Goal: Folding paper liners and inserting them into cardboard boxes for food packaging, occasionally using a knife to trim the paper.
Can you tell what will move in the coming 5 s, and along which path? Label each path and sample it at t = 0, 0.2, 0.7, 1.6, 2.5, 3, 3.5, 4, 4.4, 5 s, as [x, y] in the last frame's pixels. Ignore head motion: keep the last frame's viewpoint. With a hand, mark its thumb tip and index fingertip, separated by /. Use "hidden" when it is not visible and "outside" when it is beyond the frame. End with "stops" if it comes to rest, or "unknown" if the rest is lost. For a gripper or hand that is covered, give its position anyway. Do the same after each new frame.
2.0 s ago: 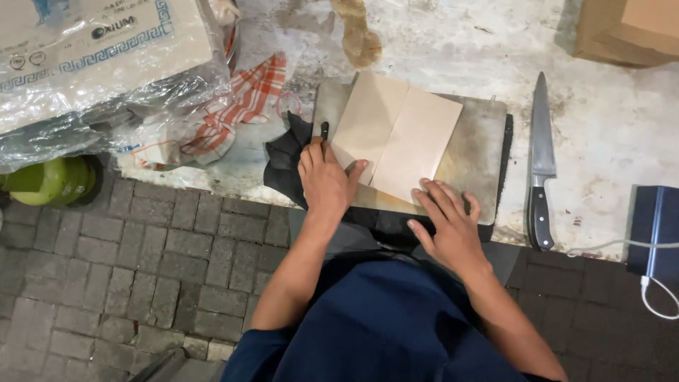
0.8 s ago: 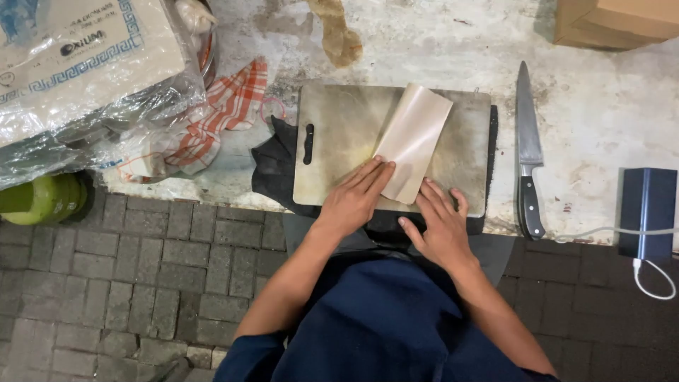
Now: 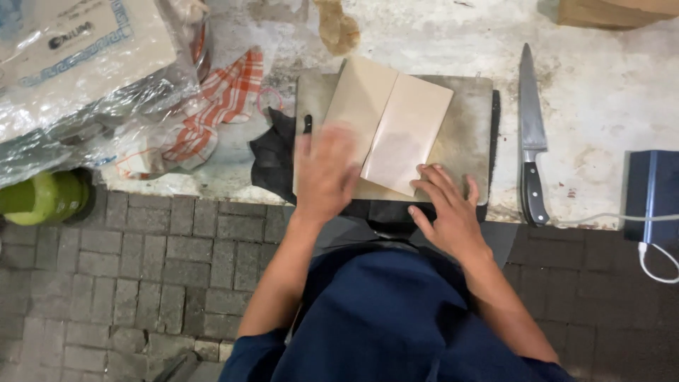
chef's knife with black handle: [533, 138] [533, 138] [530, 157] [463, 230] [441, 212] [453, 221] [458, 240] [441, 206] [449, 203] [455, 195]
beige paper sheet: [384, 127] [385, 127] [394, 129] [386, 135] [393, 132] [391, 132] [395, 153] stops
left hand: [358, 165]/[348, 138] [389, 191]/[392, 158] [404, 175]/[402, 147] [365, 152]/[366, 122] [439, 161]/[439, 124] [436, 163]/[439, 127] [440, 180]/[445, 135] [444, 165]/[450, 131] stops
right hand: [409, 207]/[414, 181] [450, 188]/[464, 165] [523, 195]/[538, 169] [466, 278]/[462, 247] [435, 253]/[430, 242] [444, 263]/[442, 246] [449, 282]/[439, 266] [422, 233]/[416, 221] [429, 241]/[422, 229] [435, 229]/[429, 219]

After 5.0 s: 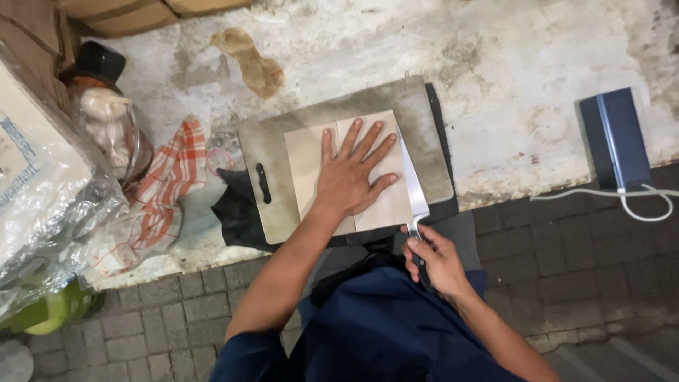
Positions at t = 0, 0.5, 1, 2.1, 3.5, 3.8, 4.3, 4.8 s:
chef's knife with black handle: [417, 202] [466, 186] [463, 125] [463, 119] stops
beige paper sheet: [348, 175] [339, 191] [335, 211] [301, 193] [262, 258] stops
narrow beige paper liner: hidden hidden [361, 199] [287, 163] [289, 177] [282, 168] [260, 160] [392, 177]
brown cardboard food box: hidden hidden outside outside [369, 153] [368, 153] [367, 153] [367, 140]
left hand: [398, 175]/[394, 137] [387, 171]/[382, 131] [370, 199]/[353, 161] [319, 230]/[307, 196] [277, 113]/[254, 111] [299, 180]/[248, 168] [245, 173]/[238, 167] [367, 164]/[373, 147]
right hand: [412, 236]/[405, 227] [460, 234]/[458, 212] [484, 167]/[485, 133] outside [412, 197]/[422, 181] [408, 199]/[420, 182] [408, 198]/[420, 182] [412, 200]/[453, 165]

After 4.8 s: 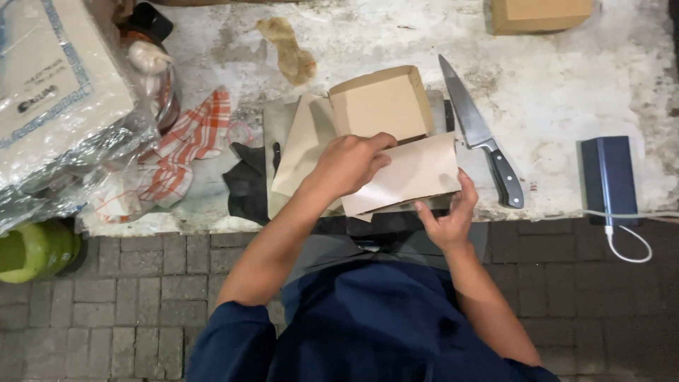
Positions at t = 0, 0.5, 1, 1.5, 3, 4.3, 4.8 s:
narrow beige paper liner: [403, 175] [394, 173] [387, 176] [388, 177] hidden hidden hidden
brown cardboard food box: [386, 136] [385, 140] [382, 143] [382, 144] [384, 173] hidden hidden
left hand: [382, 160]/[390, 145] [382, 206]/[369, 194] [384, 222]/[357, 203] [347, 139]/[318, 118] [370, 213]/[381, 204] outside [361, 155]/[362, 112]
right hand: [416, 203]/[461, 176] [419, 198]/[426, 177] [409, 193]/[425, 181] [412, 191]/[421, 167] [420, 204]/[441, 170] [407, 187]/[406, 176] [409, 187]/[410, 179]

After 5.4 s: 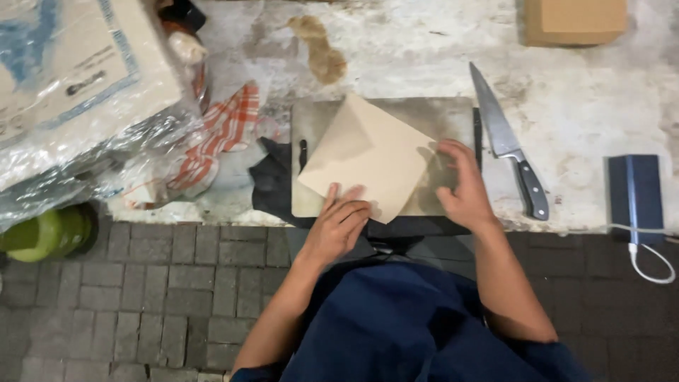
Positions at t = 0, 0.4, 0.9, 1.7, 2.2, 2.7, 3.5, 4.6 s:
beige paper sheet: [367, 157] [403, 181] [398, 173] stops
left hand: [369, 219]/[372, 217] [373, 222]/[369, 224] [355, 189]/[346, 191] [350, 177]/[343, 184] [353, 177]/[337, 167] [351, 175]/[356, 165] [390, 194]/[356, 158] [388, 194]/[353, 158]
right hand: [443, 190]/[442, 147] [468, 211]/[467, 167] [445, 171]/[458, 156] [433, 180]/[448, 167] [431, 179]/[445, 167] [432, 178]/[443, 166] [430, 176]/[443, 162] [415, 194]/[428, 175]

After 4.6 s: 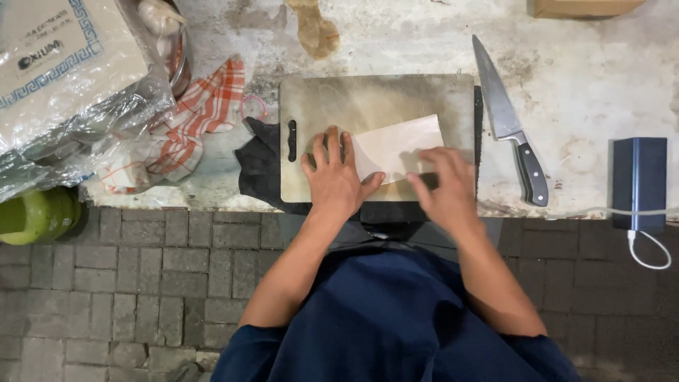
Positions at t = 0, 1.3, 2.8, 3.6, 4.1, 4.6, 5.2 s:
chef's knife with black handle: [509, 123] [509, 123] [452, 268] [421, 215] [415, 199] [427, 203] [447, 232]
beige paper sheet: [393, 152] [384, 125] [406, 129] [405, 130] [406, 130] [407, 127] [409, 156]
left hand: [382, 174]/[346, 136] [371, 183]/[332, 165] [381, 186]/[389, 153] [433, 156]/[427, 115] [439, 157]/[436, 117] [439, 158]/[436, 117] [439, 178]/[434, 131]
right hand: [410, 175]/[424, 155] [494, 168]/[519, 148] [469, 310]/[464, 283] [422, 257]/[420, 238] [408, 230]/[399, 220] [415, 237]/[408, 228] [441, 267]/[431, 256]

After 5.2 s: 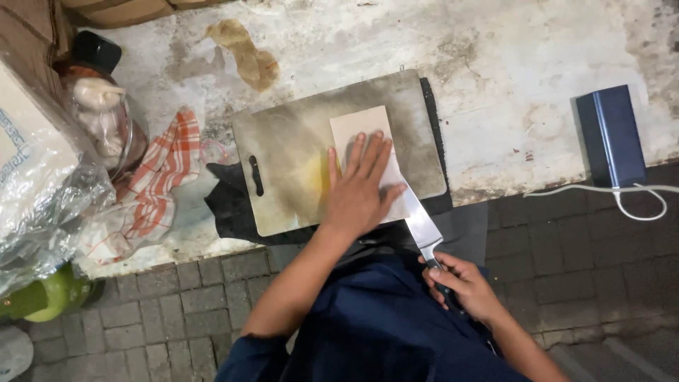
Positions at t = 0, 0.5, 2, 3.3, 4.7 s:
chef's knife with black handle: [425, 232] [403, 209] [462, 130] [452, 112] [452, 112]
beige paper sheet: [369, 167] [370, 168] [353, 163] [329, 152] [301, 150]
brown cardboard food box: outside outside outside outside [361, 147]
left hand: [403, 182]/[388, 137] [399, 157]/[384, 118] [367, 158]/[334, 108] [386, 200]/[367, 161] [376, 193]/[364, 165]
right hand: [429, 268]/[419, 258] [397, 234]/[390, 227] [477, 179]/[489, 145] [491, 2]/outside [399, 199]/[418, 133]

